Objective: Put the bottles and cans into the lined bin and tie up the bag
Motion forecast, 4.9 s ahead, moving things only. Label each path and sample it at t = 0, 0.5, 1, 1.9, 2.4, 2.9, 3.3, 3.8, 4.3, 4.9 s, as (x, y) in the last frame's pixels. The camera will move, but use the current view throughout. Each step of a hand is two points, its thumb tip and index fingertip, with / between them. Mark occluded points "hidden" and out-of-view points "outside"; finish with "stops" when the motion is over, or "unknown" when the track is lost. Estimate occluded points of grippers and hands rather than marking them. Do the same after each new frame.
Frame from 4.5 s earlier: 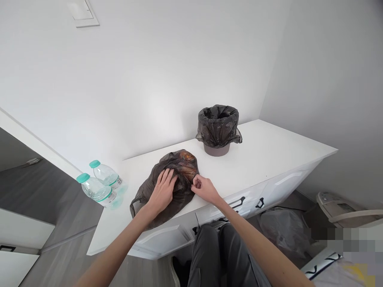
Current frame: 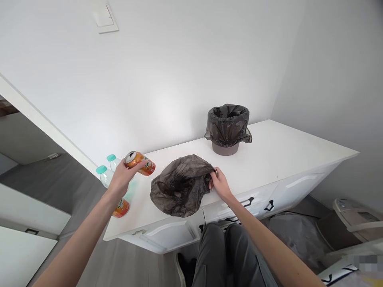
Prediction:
loose black plastic bag: (181, 186) (181, 184) (181, 184) (182, 186) (187, 189) (200, 196) (194, 204) (184, 197) (183, 195) (194, 203)
orange soda can: (141, 163) (151, 164) (151, 164) (135, 167) stops
left hand: (149, 161)/(141, 157) (158, 161)/(145, 158) (163, 164)/(153, 156) (158, 171)/(154, 168) (159, 179)/(168, 182) (186, 194)/(188, 188) (179, 185)/(179, 183) (159, 186)/(150, 181) (161, 201)/(155, 187) (171, 202)/(169, 189)
right hand: (209, 170)/(211, 174) (207, 170)/(210, 175) (207, 171)/(209, 176) (205, 172)/(209, 177) (221, 169)/(220, 172) (229, 165)/(230, 166) (208, 189)/(206, 164) (206, 191)/(208, 178) (216, 219)/(219, 208) (216, 227)/(212, 221)

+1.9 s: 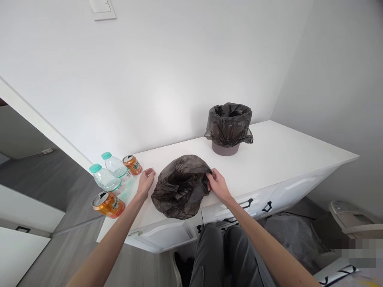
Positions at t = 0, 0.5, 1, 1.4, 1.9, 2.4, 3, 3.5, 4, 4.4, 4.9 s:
loose black plastic bag: (181, 187) (187, 190) (200, 198) (194, 207) (183, 199) (182, 196) (194, 205) (202, 205) (196, 193) (194, 190) (185, 188)
left hand: (156, 170)/(152, 167) (157, 179)/(167, 183) (186, 197)/(188, 189) (178, 186)/(179, 184) (157, 187)/(148, 181) (159, 201)/(153, 187) (170, 203)/(167, 189) (168, 195)/(166, 186) (170, 194)/(166, 183) (167, 192)/(162, 182) (169, 196)/(167, 183)
right hand: (206, 172)/(209, 178) (223, 170)/(221, 173) (232, 167)/(232, 167) (210, 193)/(209, 166) (206, 193)/(209, 179) (216, 222)/(218, 210) (217, 231)/(213, 225) (235, 238)/(220, 229) unknown

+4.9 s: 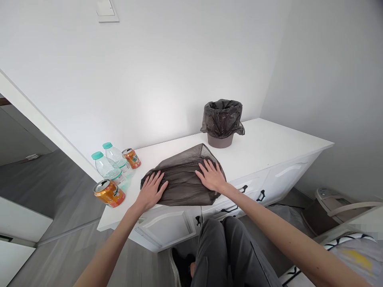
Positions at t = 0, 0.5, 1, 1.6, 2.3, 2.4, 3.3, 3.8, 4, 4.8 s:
loose black plastic bag: (183, 175) (182, 176) (183, 172) (180, 170) (176, 176) (176, 176) (185, 176) (189, 173) stops
left hand: (168, 184)/(165, 173) (161, 200)/(163, 185) (155, 188)/(155, 187) (167, 196)/(166, 180) (157, 212)/(157, 191) (151, 216)/(155, 196) (186, 190)/(190, 175) (184, 186)/(188, 174) (182, 194)/(185, 179) (194, 181)/(194, 171)
right hand: (195, 171)/(199, 164) (208, 202)/(195, 186) (214, 157)/(212, 143) (179, 163)/(175, 155) (189, 159)/(187, 155) (187, 162)/(185, 157) (185, 167)/(186, 155) (191, 176)/(187, 166) (197, 197)/(186, 179) (195, 166)/(192, 161)

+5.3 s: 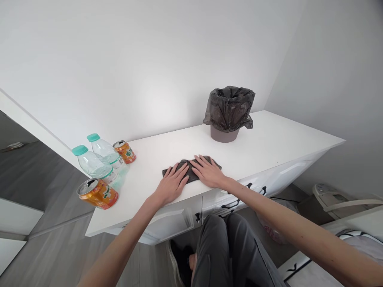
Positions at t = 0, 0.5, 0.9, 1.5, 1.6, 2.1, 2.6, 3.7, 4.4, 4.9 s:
loose black plastic bag: (191, 169) (190, 170) (241, 150) (254, 149) stops
left hand: (187, 179)/(189, 166) (169, 175)/(166, 163) (170, 173)/(165, 164) (173, 175)/(168, 166) (173, 176)/(168, 166) (172, 177)/(169, 167) (172, 177)/(168, 167) (172, 177)/(168, 168) stops
right hand: (193, 169)/(191, 160) (179, 181)/(182, 169) (231, 157)/(231, 149) (218, 166)/(215, 153) (208, 168)/(206, 156) unknown

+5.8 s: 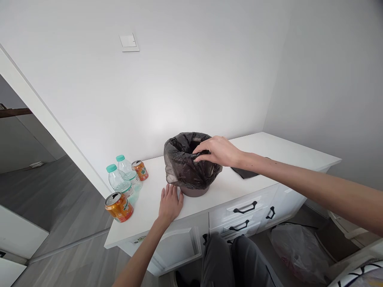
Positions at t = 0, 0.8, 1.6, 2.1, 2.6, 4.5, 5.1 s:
clear bottle with teal cap: (120, 182) (120, 182) (134, 176) (175, 123) (181, 144) (188, 148) hidden
clear bottle with teal cap: (127, 170) (127, 170) (127, 170) (127, 170) (127, 170) (152, 117) (196, 142)
left hand: (181, 193)/(178, 187) (171, 202)/(174, 189) (133, 165)/(128, 159) (173, 104)/(169, 90) (189, 136)/(185, 131) (149, 121)/(144, 101) (203, 139)/(202, 135)
right hand: (194, 159)/(192, 155) (222, 169)/(224, 181) (221, 173)/(222, 182) stops

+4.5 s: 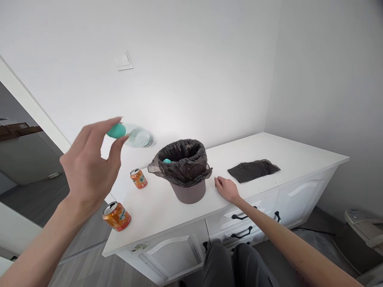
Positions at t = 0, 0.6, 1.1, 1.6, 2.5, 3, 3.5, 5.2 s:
clear bottle with teal cap: (133, 136) (184, 152) hidden hidden hidden hidden hidden hidden
orange soda can: (139, 179) (139, 179) (139, 179) (139, 179) (139, 179) (144, 179) (162, 135) hidden
left hand: (127, 141)/(122, 123) (189, 149)/(189, 144) (171, 142)/(175, 146) unknown

